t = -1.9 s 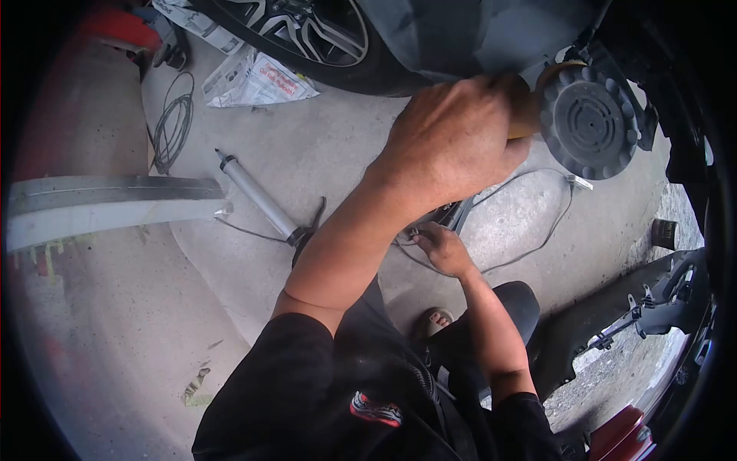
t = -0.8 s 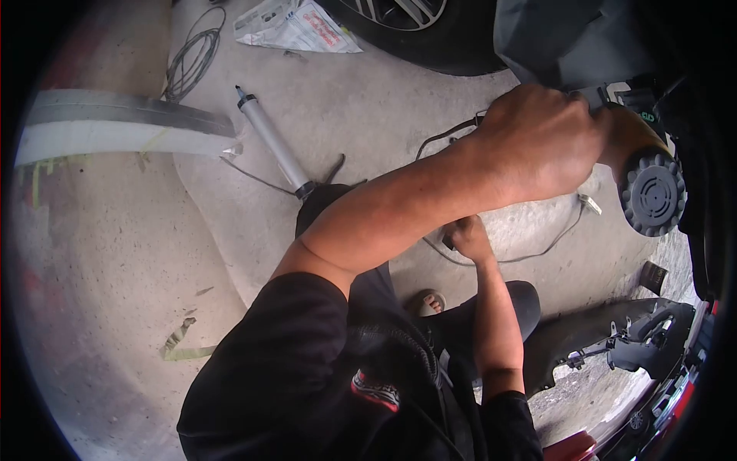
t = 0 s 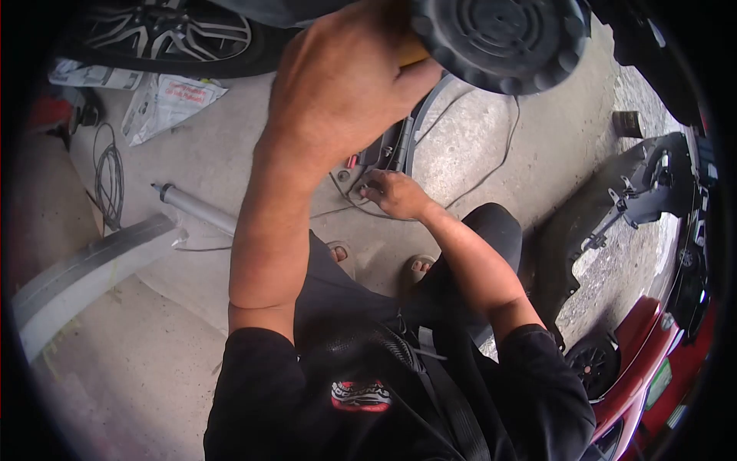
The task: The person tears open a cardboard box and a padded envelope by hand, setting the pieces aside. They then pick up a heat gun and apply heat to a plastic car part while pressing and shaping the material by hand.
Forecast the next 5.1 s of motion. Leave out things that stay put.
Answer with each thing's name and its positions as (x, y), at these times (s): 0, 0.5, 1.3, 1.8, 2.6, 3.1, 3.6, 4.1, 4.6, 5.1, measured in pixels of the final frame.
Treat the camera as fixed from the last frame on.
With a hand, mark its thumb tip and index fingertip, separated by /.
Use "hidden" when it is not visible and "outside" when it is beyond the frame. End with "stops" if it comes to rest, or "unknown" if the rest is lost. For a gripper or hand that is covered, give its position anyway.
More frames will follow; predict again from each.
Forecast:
yellow heat gun: (489, 29) outside (324, 7) (317, 18) (283, 19) (282, 29) (276, 24) (336, 47) (291, 43) (290, 50)
left hand: (428, 50)/(416, 23) (364, 36)/(328, 21) (254, 86)/(224, 50) (268, 93)/(242, 61) (240, 104)/(207, 66) (243, 107)/(201, 67) (223, 97)/(193, 56) (354, 83)/(302, 23) (275, 116)/(232, 70) (265, 131)/(224, 84)

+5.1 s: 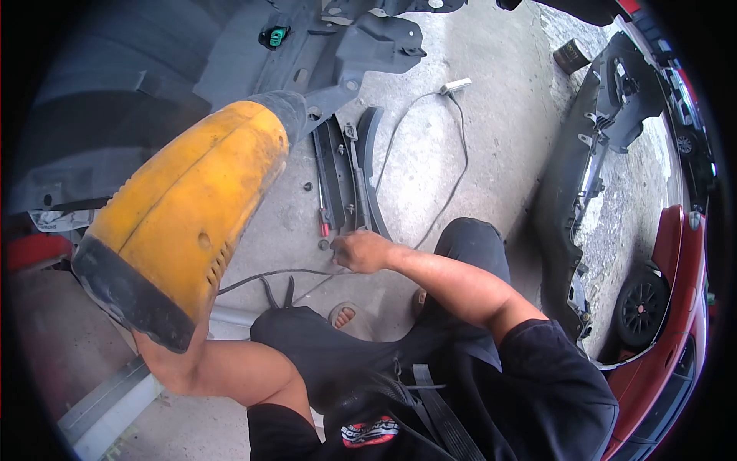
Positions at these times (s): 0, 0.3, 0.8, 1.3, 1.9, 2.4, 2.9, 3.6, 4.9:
yellow heat gun: (190, 210) (191, 208) (211, 208) (184, 200) (189, 197) (216, 167) (224, 153) (244, 145) (191, 163)
left hand: (201, 275)/(162, 256) (198, 272)/(164, 258) (208, 267)/(174, 245) (206, 259)/(166, 232) (207, 259)/(166, 225) (225, 229)/(193, 199) (237, 216)/(200, 183) (258, 210)/(219, 173) (211, 214)/(163, 177)

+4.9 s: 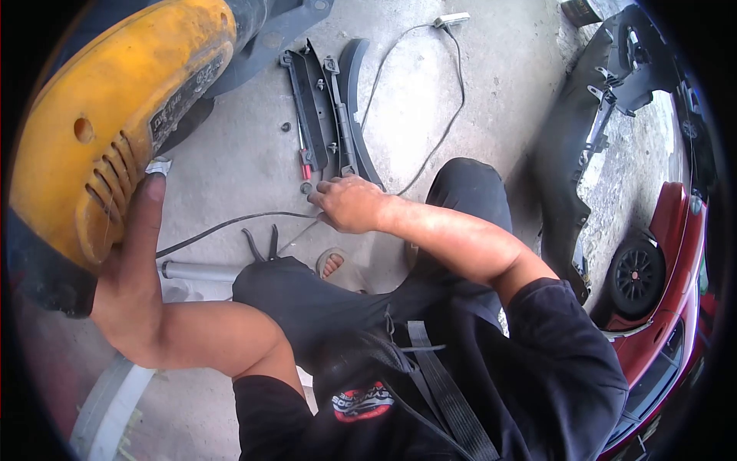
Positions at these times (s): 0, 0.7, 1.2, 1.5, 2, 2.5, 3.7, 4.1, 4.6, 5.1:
yellow heat gun: (115, 127) (138, 148) (145, 167) (109, 161) (142, 100) (148, 86) (167, 150) (156, 153) (120, 177) (141, 171)
left hand: (145, 180)/(88, 153) (172, 177)/(116, 148) (154, 220)/(105, 209) (144, 220)/(95, 198) (174, 171)/(132, 137) (180, 160)/(132, 122) (165, 222)/(123, 196) (162, 226)/(125, 202) (147, 243)/(104, 216) (152, 246)/(118, 224)

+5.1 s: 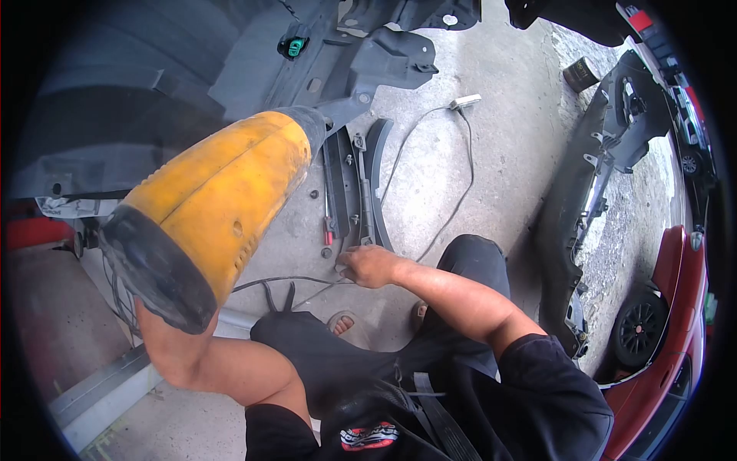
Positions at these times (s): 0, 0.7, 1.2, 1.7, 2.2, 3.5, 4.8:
yellow heat gun: (210, 207) (224, 202) (225, 197) (248, 155) (276, 139) (252, 174) (248, 157)
left hand: (208, 271)/(180, 244) (218, 267)/(189, 237) (220, 257)/(190, 228) (246, 220)/(220, 185) (272, 199)/(248, 163) (246, 236)/(214, 194) (247, 230)/(213, 193)

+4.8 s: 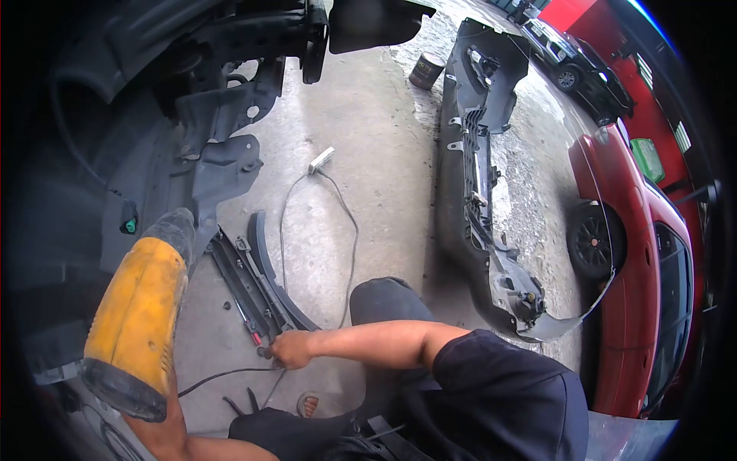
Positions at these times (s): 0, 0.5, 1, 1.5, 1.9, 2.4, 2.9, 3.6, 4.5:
yellow heat gun: (140, 313) (147, 312) (141, 308) (151, 318) (141, 312) (153, 323) (143, 312) (156, 322) (146, 302)
left hand: (163, 367)/(131, 347) (160, 361)/(131, 342) (157, 356)/(128, 338) (163, 365)/(133, 345) (162, 362)/(128, 340) (167, 367)/(142, 347) (160, 363)/(126, 343) (170, 372)/(135, 349) (178, 361)/(129, 333)

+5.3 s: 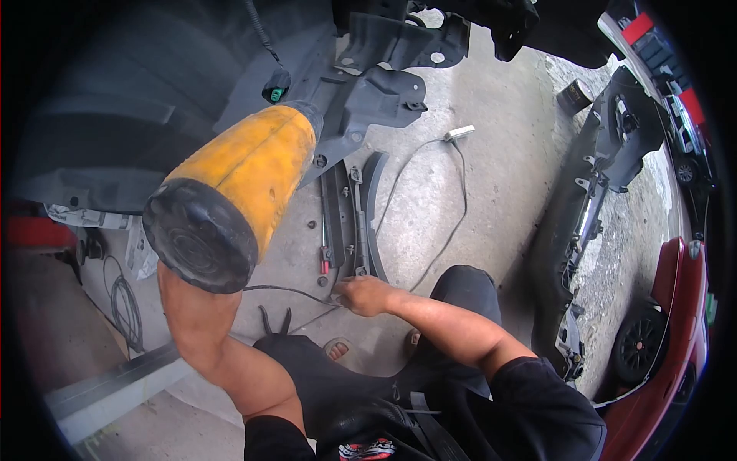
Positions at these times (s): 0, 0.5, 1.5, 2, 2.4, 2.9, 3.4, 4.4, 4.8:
yellow heat gun: (236, 187) (216, 206) (255, 200) (296, 166) (335, 154) (358, 151) (351, 131) (282, 179) (288, 184)
left hand: (240, 247)/(213, 209) (227, 260)/(205, 228) (255, 266)/(233, 224) (293, 235)/(270, 195) (327, 218)/(306, 180) (356, 214)/(340, 180) (366, 210)/(346, 170) (299, 243)/(275, 208) (306, 245)/(277, 211)
right hand: (341, 301)/(338, 292) (341, 300)/(338, 292) (341, 300)/(338, 291) (346, 299)/(342, 291) (346, 301)/(341, 293) (343, 301)/(340, 295) (345, 292)/(340, 287) (349, 290)/(350, 284) (350, 289)/(350, 284)

